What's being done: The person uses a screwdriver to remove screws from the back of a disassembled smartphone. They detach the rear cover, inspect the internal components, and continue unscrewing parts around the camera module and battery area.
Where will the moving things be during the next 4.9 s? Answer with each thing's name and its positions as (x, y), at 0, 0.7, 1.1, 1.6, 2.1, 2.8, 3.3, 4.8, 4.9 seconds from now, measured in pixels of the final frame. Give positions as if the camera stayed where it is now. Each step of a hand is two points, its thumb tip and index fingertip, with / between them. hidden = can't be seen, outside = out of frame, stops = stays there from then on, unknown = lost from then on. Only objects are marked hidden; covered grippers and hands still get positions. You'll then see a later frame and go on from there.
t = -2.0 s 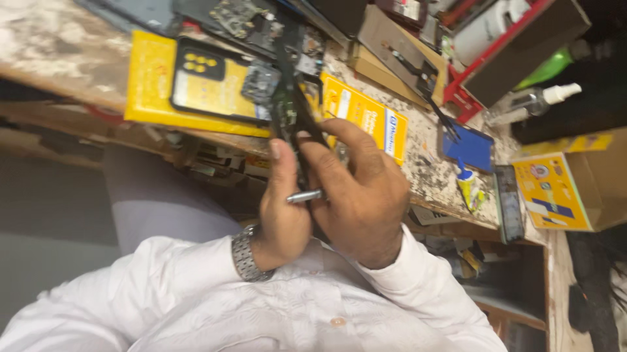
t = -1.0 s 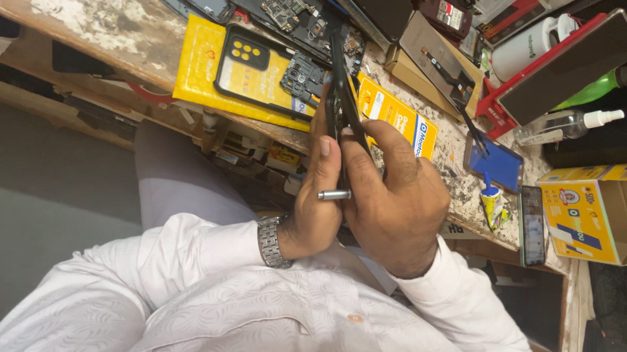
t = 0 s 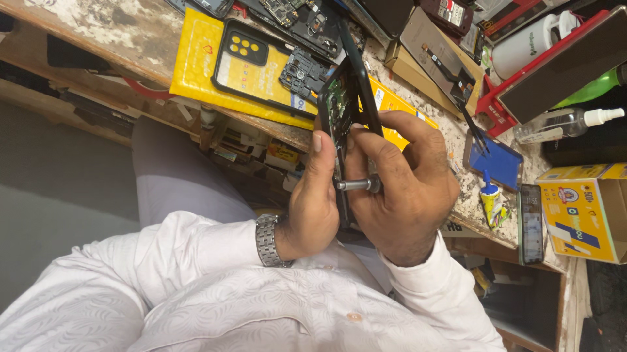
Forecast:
opened smartphone body with battery: (339, 145) (340, 146) (346, 149) (346, 147) (352, 147) (354, 150) (355, 149) (349, 154) (350, 153)
dark green phone back cover: (367, 98) (361, 99) (364, 104) (368, 104) (376, 103) (372, 106) (375, 107) (385, 99) (385, 102)
silver precision screwdriver: (362, 184) (349, 192) (344, 201) (368, 191) (375, 190) (366, 197) (368, 198) (404, 153) (401, 155)
left hand: (315, 140)/(353, 111) (320, 137)/(333, 87) (334, 149)/(343, 94) (329, 144)/(339, 94) (332, 147)/(342, 97) (340, 151)/(350, 98) (339, 150)/(349, 96) (327, 119)/(350, 97) (339, 124)/(352, 97)
right hand: (352, 142)/(363, 133) (355, 161)/(357, 135) (349, 179)/(356, 138) (364, 163)/(362, 141) (364, 149)/(371, 139) (361, 176)/(366, 146) (367, 175)/(370, 147) (362, 135)/(427, 70) (358, 138)/(420, 71)

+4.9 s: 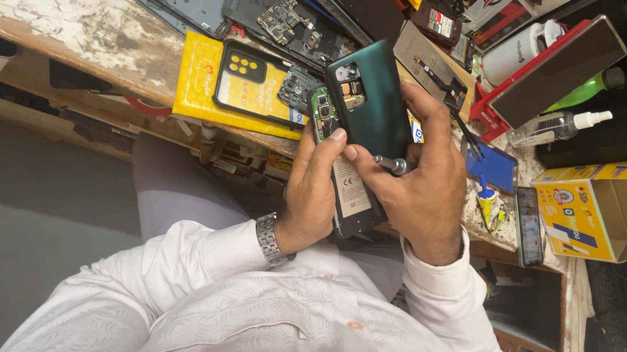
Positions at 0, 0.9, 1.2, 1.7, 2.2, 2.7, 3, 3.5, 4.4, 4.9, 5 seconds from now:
opened smartphone body with battery: (344, 162) (340, 163) (338, 164) (238, 132) (241, 130) (252, 126) (269, 139) (286, 152) (301, 168) stops
dark green phone back cover: (374, 112) (343, 160) (305, 177) (183, 149) (189, 146) (202, 139) (225, 151) (248, 170) (267, 186) stops
silver precision screwdriver: (393, 164) (401, 154) (379, 168) (396, 112) (362, 107) (432, 96) (418, 96) (432, 118) (341, 145) (326, 136) (327, 141)
black motherboard cover plate: (297, 88) (297, 88) (297, 88) (297, 88) (313, 99) (363, 85) (347, 64) (359, 96) (313, 116) stops
left hand: (331, 135)/(343, 108) (357, 157)/(329, 104) (328, 168)/(297, 93) (186, 127)/(198, 60) (197, 117)/(206, 49) (220, 108)/(217, 43) (243, 121)/(239, 59) (268, 158)/(249, 66) (285, 186)/(270, 79) (285, 186)/(274, 83) (286, 191)/(277, 86)
right hand: (350, 149)/(406, 82) (364, 145)/(380, 108) (345, 159)/(326, 130) (357, 105)/(370, 87) (331, 112)/(343, 102) (388, 94)/(391, 80) (374, 97)/(379, 90) (380, 113)/(393, 65) (299, 145)/(305, 92) (291, 140)/(290, 108) (291, 143)/(291, 111)

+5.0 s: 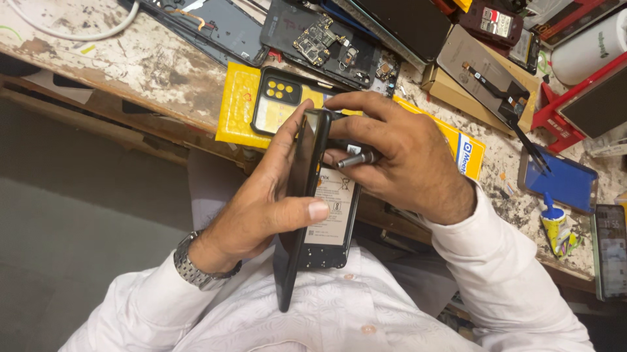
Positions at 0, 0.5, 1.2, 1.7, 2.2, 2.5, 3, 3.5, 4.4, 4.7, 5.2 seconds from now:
opened smartphone body with battery: (334, 191) (279, 165) (281, 175) (289, 178) (293, 181) (295, 180) (298, 182) (300, 183) stops
dark green phone back cover: (301, 205) (233, 185) (242, 198) (253, 199) (257, 198) (255, 194) (262, 196) (262, 200) (268, 202) (272, 205) (272, 206)
silver precision screwdriver: (359, 159) (475, 95) (387, 84) (407, 94) (409, 109) (408, 118) (412, 115) (394, 115) (383, 116) (350, 122) (355, 114)
black motherboard cover plate: (343, 139) (276, 106) (280, 118) (285, 124) (294, 126) (294, 124) (303, 126) (305, 128) (308, 129) (311, 133) (308, 136)
left hand: (316, 211)/(311, 106) (249, 180)/(241, 80) (257, 196)/(245, 93) (266, 197)/(256, 95) (268, 192)/(267, 97) (265, 187)/(263, 92) (277, 198)/(272, 94) (278, 200)/(276, 93) (287, 207)/(277, 92) (294, 208)/(281, 97) (292, 211)/(279, 98)
right hand: (324, 162)/(323, 132) (507, 74)/(465, 85) (372, 93)/(400, 57) (395, 101)/(431, 77) (406, 114)/(435, 103) (407, 125)/(439, 118) (411, 126)/(444, 119) (394, 125)/(423, 121) (377, 125)/(402, 114) (364, 147)/(357, 118) (348, 124)/(344, 93)

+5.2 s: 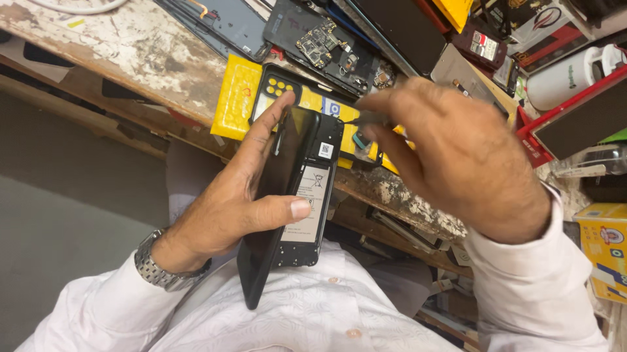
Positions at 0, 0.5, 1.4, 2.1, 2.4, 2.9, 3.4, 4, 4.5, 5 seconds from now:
opened smartphone body with battery: (309, 188) (308, 188) (309, 184) (288, 170) (291, 174) (290, 175) (297, 177) stops
dark green phone back cover: (276, 205) (273, 205) (272, 204) (250, 187) (250, 190) (252, 190) (262, 193) stops
silver precision screwdriver: (370, 119) (367, 123) (373, 116) (399, 139) (391, 137) (392, 133) (336, 144) (304, 150) (306, 151) (343, 133)
black motherboard cover plate: (326, 138) (325, 137) (325, 132) (296, 112) (298, 117) (297, 117) (306, 121) stops
left hand: (301, 212)/(290, 95) (299, 211)/(290, 97) (299, 209)/(286, 91) (270, 184)/(258, 79) (277, 189)/(262, 81) (271, 186)/(263, 81) (277, 193)/(270, 84) (279, 193)/(273, 87) (280, 196)/(273, 86) (276, 190)/(274, 88)
right hand: (362, 129)/(362, 98) (380, 139)/(362, 102) (381, 131)/(369, 99) (394, 141)/(405, 129) (384, 139)/(395, 125) (391, 136)/(406, 123) (347, 156)/(356, 148) (321, 165)/(317, 157) (320, 164)/(318, 158) (345, 142)/(350, 119)

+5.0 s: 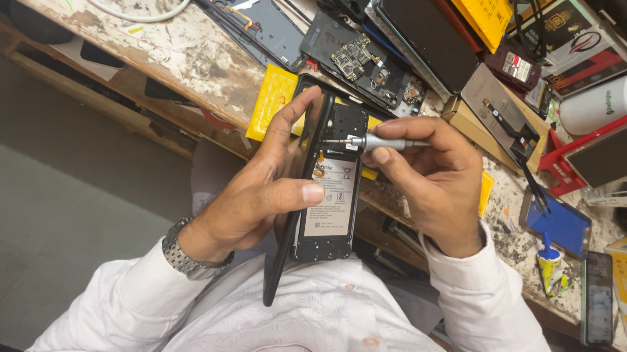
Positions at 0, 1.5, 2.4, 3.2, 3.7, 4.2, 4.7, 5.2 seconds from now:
opened smartphone body with battery: (333, 183) (332, 183) (340, 186) (343, 187) (345, 183) (337, 180) (322, 173) (319, 169)
dark green phone back cover: (296, 196) (296, 198) (309, 204) (310, 205) (311, 203) (304, 201) (281, 193) (274, 188)
silver precision screwdriver: (378, 143) (372, 146) (356, 156) (355, 146) (355, 141) (342, 149) (466, 129) (415, 146)
black motherboard cover plate: (346, 128) (347, 126) (355, 117) (359, 119) (361, 120) (352, 118) (326, 116) (320, 113)
left hand: (314, 192)/(314, 95) (315, 196)/(315, 94) (328, 204)/(322, 98) (331, 206)/(326, 98) (330, 208)/(325, 98) (325, 204)/(316, 91) (304, 188)/(293, 89) (297, 180)/(284, 85)
right hand: (379, 151)/(386, 129) (368, 153)/(372, 137) (354, 186)/(364, 144) (364, 184)/(353, 151) (358, 159)/(364, 131) (358, 174)/(354, 145) (450, 133)/(460, 118) (406, 149)/(413, 138)

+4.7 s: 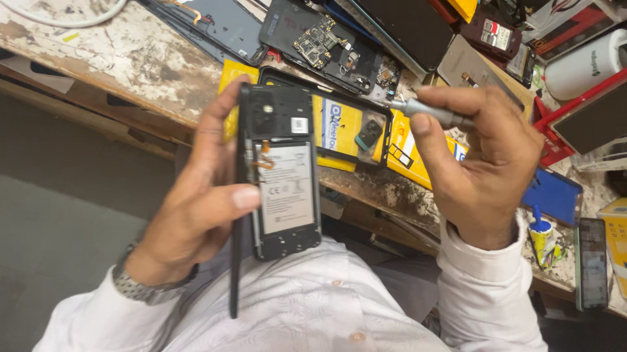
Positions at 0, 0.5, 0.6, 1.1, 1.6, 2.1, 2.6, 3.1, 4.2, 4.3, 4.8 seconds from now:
opened smartphone body with battery: (283, 173) (281, 169) (282, 169) (280, 177) (285, 181) (293, 184) (293, 187) (292, 188) (299, 189) stops
dark green phone back cover: (240, 198) (233, 194) (234, 193) (240, 196) (242, 198) (258, 211) (259, 214) (257, 214) (268, 217) stops
silver precision screwdriver: (432, 113) (385, 134) (384, 134) (389, 141) (363, 136) (334, 100) (330, 107) (331, 106) (308, 99) (298, 109) (309, 102)
black motherboard cover plate: (281, 112) (276, 110) (277, 110) (279, 120) (285, 124) (297, 125) (298, 131) (297, 131) (303, 136) stops
left hand: (258, 193)/(248, 85) (252, 185)/(238, 82) (253, 186)/(241, 85) (256, 189)/(246, 86) (256, 188)/(252, 92) (269, 206)/(255, 96) (270, 210)/(261, 99) (269, 213)/(262, 99) (281, 215)/(267, 100) (280, 216)/(268, 99) (284, 220)/(270, 102)
right hand: (416, 118)/(425, 102) (376, 138)/(383, 126) (374, 136)/(381, 124) (381, 145)/(389, 136) (365, 148)/(368, 143) (336, 116)/(335, 107) (330, 120)/(330, 111) (331, 120)/(331, 111) (306, 122)/(332, 95) (313, 137)/(310, 104) (299, 114)/(304, 78)

